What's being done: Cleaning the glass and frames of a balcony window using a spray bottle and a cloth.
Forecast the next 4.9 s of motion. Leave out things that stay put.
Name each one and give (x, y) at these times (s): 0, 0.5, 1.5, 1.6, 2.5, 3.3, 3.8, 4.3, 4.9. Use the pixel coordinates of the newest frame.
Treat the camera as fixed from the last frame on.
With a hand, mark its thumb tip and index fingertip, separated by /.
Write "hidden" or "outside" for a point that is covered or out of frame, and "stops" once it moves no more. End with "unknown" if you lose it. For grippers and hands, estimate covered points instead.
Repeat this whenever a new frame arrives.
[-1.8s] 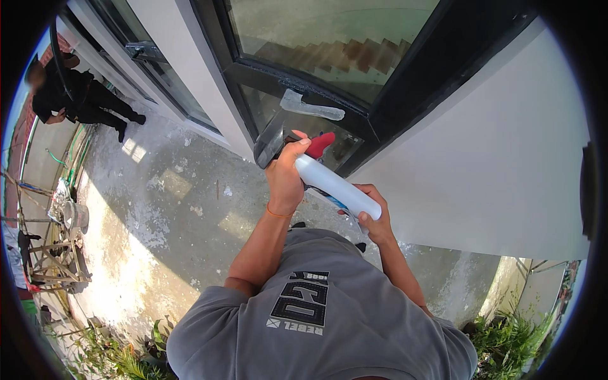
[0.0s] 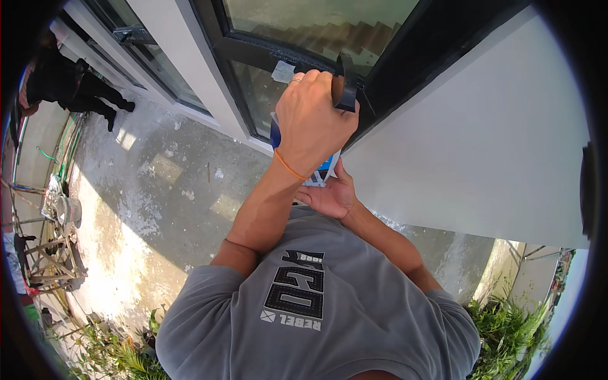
white spray bottle with black trigger: (325, 167) (326, 162) (328, 163) (330, 164) (338, 164) (320, 159) (305, 164) (313, 165) (349, 188)
blue, grey and red cloth: (275, 133) (272, 138) (278, 143) (279, 144) (313, 159) (301, 161) (286, 167) (294, 167) (337, 155)
left hand: (345, 96)/(332, 92) (342, 99)/(322, 99) (337, 112)/(325, 109) (340, 110)/(327, 108) (338, 126)/(334, 114) (314, 128)/(305, 120) (299, 134)/(290, 127) (307, 134)/(299, 126) (360, 155)/(354, 141)
right hand: (341, 152)/(297, 155) (342, 149)/(306, 148) (349, 152)/(322, 144) (351, 153)/(325, 144) (359, 180)/(336, 168) unknown

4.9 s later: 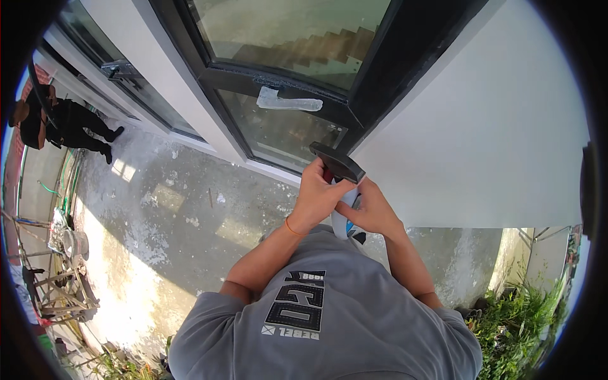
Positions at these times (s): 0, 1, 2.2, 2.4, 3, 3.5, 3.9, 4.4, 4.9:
white spray bottle with black trigger: (344, 207) (365, 211) (348, 205) (355, 208) (358, 207) (358, 205) (369, 187) (389, 191) (372, 200)
blue, grey and red cloth: (329, 177) (312, 173) (299, 163) (297, 162) (301, 163) (306, 162) (306, 161) (331, 174) (329, 175)
left hand: (351, 174)/(343, 160) (292, 158)/(301, 153) (284, 153)/(299, 141) (283, 153)/(299, 143) (285, 154)/(302, 145) (289, 152)/(309, 144) (287, 152)/(309, 144) (316, 158)/(343, 158) (311, 158)/(330, 156)
right hand: (336, 203)/(341, 161) (335, 192)/(337, 184) (320, 184)/(325, 177) (323, 175)/(327, 183) (327, 160)/(327, 182) (340, 157)/(319, 170) (372, 163)/(376, 130) (454, 165)/(446, 153) (419, 212)/(408, 182)

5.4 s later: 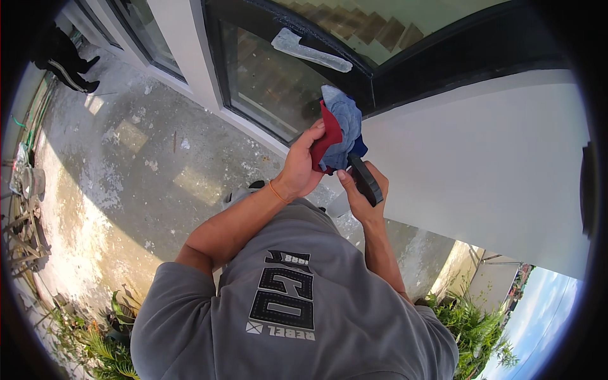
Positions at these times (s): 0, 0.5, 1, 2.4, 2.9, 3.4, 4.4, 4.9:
left hand: (319, 125)/(340, 115) (319, 125)/(339, 114) (318, 127)/(338, 115) (311, 125)/(337, 116) (310, 123)/(337, 116) (303, 117)/(331, 112) stops
right hand: (338, 168)/(349, 177) (332, 173)/(346, 181) (330, 178)/(343, 180) (337, 172)/(348, 178) (334, 176)/(347, 182) stops

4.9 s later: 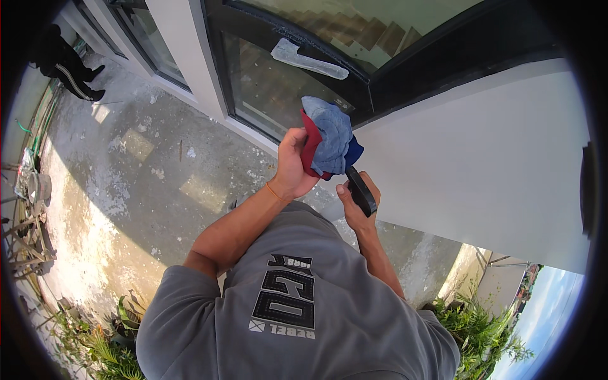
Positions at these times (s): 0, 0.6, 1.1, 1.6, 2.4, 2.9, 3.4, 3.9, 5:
white spray bottle with black trigger: (351, 199) (364, 208) (365, 200) (366, 199) (361, 204) (356, 189) (356, 193) (357, 198) (366, 205)
blue, grey and red cloth: (329, 137) hidden hidden outside hidden (211, 8) hidden outside hidden
right hand: (333, 185)/(345, 184) (372, 183)/(368, 185) (369, 176)/(367, 179) (371, 173)/(368, 178) (364, 178)/(362, 184) (353, 166)/(354, 172) (352, 168)/(352, 174) (362, 171)/(359, 176) (370, 181)/(367, 184)

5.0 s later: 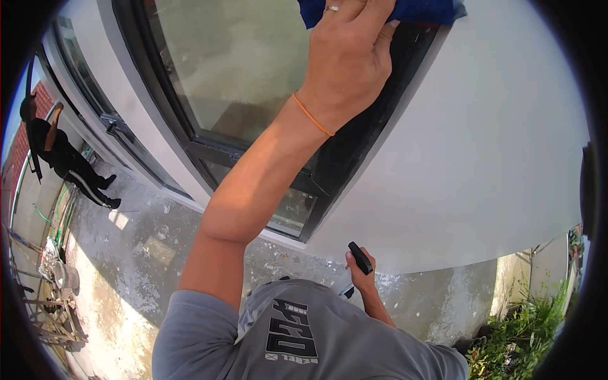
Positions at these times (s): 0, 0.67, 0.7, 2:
white spray bottle with black trigger: (351, 274) (345, 266) (345, 267) (354, 256)
blue, grey and red cloth: (385, 9) outside outside hidden
left hand: (385, 33)/outside outside unknown
right hand: (348, 252)/(348, 255) (337, 247)/(339, 250) (336, 248)/(338, 251) (341, 246)/(346, 236)

